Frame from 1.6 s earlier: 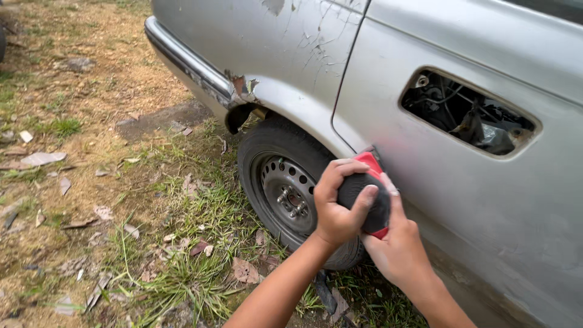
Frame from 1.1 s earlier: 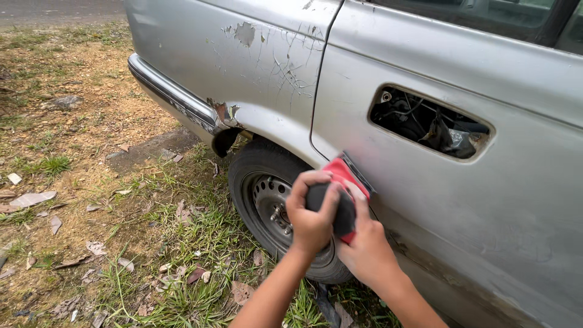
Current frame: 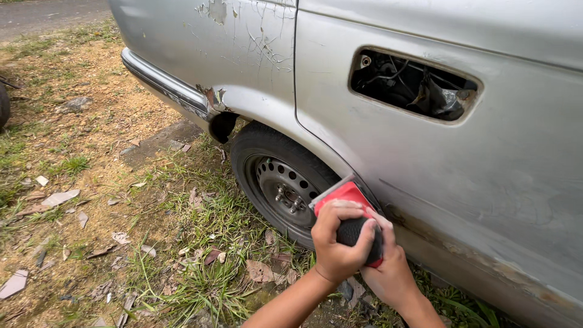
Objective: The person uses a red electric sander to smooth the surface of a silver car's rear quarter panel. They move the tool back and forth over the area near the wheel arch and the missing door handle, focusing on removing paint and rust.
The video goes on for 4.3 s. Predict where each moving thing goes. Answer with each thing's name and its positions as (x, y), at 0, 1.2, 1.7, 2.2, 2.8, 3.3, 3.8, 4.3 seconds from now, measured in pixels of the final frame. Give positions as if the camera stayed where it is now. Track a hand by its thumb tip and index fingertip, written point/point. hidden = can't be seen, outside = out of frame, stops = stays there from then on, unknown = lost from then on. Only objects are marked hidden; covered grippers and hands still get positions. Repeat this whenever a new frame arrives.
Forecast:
red electric sander: (349, 216) (334, 185) (306, 156) (362, 208) (302, 153) (353, 199) (293, 149) (354, 204)
left hand: (369, 223)/(359, 218) (328, 188)/(321, 189) (287, 154)/(284, 159) (371, 222)/(364, 221) (283, 150)/(283, 152) (356, 207)/(348, 207) (275, 148)/(275, 149) (355, 214)/(350, 213)
right hand: (360, 262)/(370, 218) (333, 235)/(337, 180) (305, 209)/(304, 152) (359, 261)/(376, 209) (302, 206)/(301, 150) (355, 254)/(362, 196) (299, 201)/(293, 146) (355, 255)/(367, 200)

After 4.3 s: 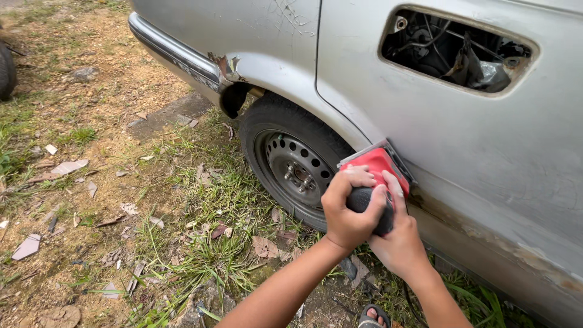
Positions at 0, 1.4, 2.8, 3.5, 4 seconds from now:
red electric sander: (374, 180) (337, 141) (376, 173) (395, 193) (458, 239)
left hand: (377, 190)/(372, 189) (329, 134)/(325, 136) (375, 182)/(366, 184) (390, 200)/(381, 195) (461, 242)/(451, 242)
right hand: (369, 232)/(386, 177) (330, 197)/(340, 134) (359, 231)/(378, 172) (388, 254)/(389, 193) (446, 294)/(455, 235)

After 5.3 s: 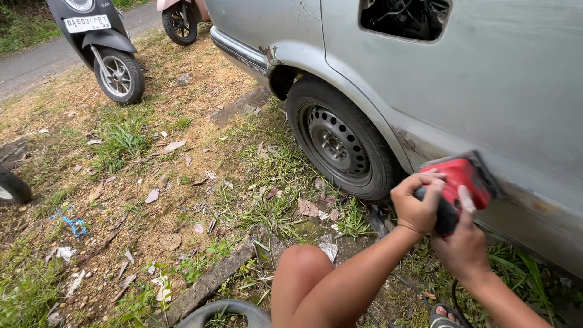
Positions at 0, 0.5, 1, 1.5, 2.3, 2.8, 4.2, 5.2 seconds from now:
red electric sander: (453, 189) (424, 163) (457, 185) (424, 158) (476, 189) (399, 148) (425, 169) (425, 165)
left hand: (437, 186)/(440, 189) (403, 161)/(411, 168) (439, 188)/(445, 188) (406, 159)/(413, 167) (466, 195)/(466, 198) (378, 145)/(386, 152) (401, 170)/(410, 176) (407, 168)/(413, 174)
right hand: (434, 233)/(463, 194) (401, 205)/(431, 160) (433, 231)/(466, 183) (400, 207)/(429, 163) (447, 237)/(483, 190) (381, 190)/(402, 148) (410, 218)/(427, 171) (406, 212)/(437, 170)

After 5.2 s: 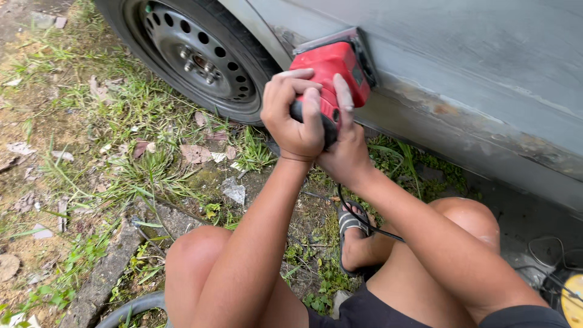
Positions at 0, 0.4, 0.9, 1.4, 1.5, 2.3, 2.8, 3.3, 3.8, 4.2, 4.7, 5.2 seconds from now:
red electric sander: (330, 82) (412, 109) (327, 79) (370, 96) (333, 80) (346, 87) (314, 74) (312, 78) (344, 85) (267, 49) (389, 105) (297, 63)
left hand: (311, 95)/(320, 101) (433, 148)/(421, 139) (308, 89)/(316, 96) (359, 110)/(361, 117) (306, 90)/(317, 99) (328, 92)/(333, 104) (287, 71)/(294, 83) (282, 75)/(289, 91) (312, 81)/(320, 92) (216, 46)/(240, 54) (358, 100)/(361, 110) (265, 50)/(275, 66)
right hand: (313, 147)/(343, 85) (344, 164)/(392, 111) (306, 145)/(336, 83) (346, 158)/(384, 98) (325, 151)/(342, 85) (335, 160)/(355, 92) (306, 147)/(320, 72) (311, 149)/(316, 73) (334, 155)/(346, 79) (276, 118)/(260, 39) (384, 177)/(378, 92) (293, 137)/(289, 52)

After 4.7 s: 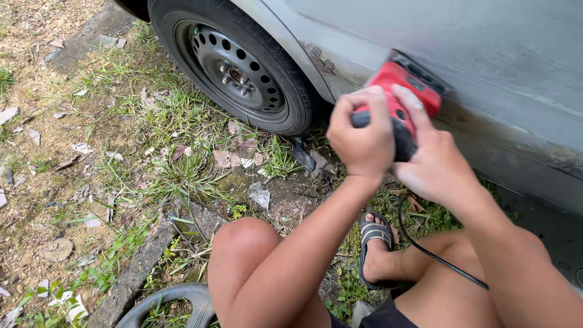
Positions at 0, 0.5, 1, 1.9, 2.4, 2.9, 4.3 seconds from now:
red electric sander: (401, 102) (319, 66) (384, 86) (312, 57) (413, 94) (298, 52) (374, 80)
left hand: (371, 97)/(374, 107) (291, 55)/(299, 68) (364, 83)/(364, 91) (280, 49)/(291, 68) (394, 82)/(392, 92) (266, 43)/(279, 62) (353, 76)/(352, 92)
right hand: (396, 170)/(392, 92) (313, 131)/(312, 57) (383, 158)/(380, 79) (313, 128)/(312, 60) (409, 162)/(421, 96) (320, 117)/(301, 53) (386, 151)/(373, 91)

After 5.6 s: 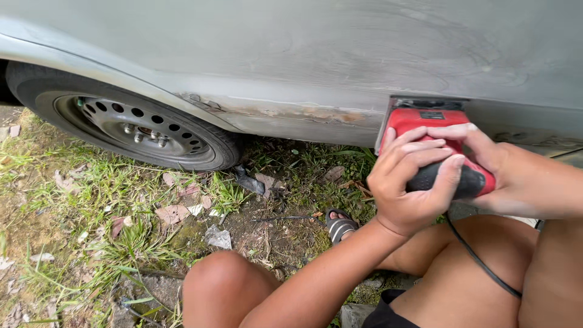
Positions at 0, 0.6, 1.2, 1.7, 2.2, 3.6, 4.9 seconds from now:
red electric sander: (432, 146) (332, 138) (392, 140) (339, 136) (390, 140) (295, 133) (311, 135)
left hand: (451, 162)/(444, 161) (319, 148)/(320, 159) (399, 166)/(396, 160) (329, 157)/(332, 160) (398, 166)/(396, 165) (287, 150)/(288, 156) (299, 153)/(301, 158)
right hand: (447, 206)/(426, 139) (363, 198)/(324, 141) (408, 196)/(380, 138) (366, 192)/(329, 138) (412, 204)/(388, 131) (325, 195)/(288, 121) (338, 194)/(301, 128)

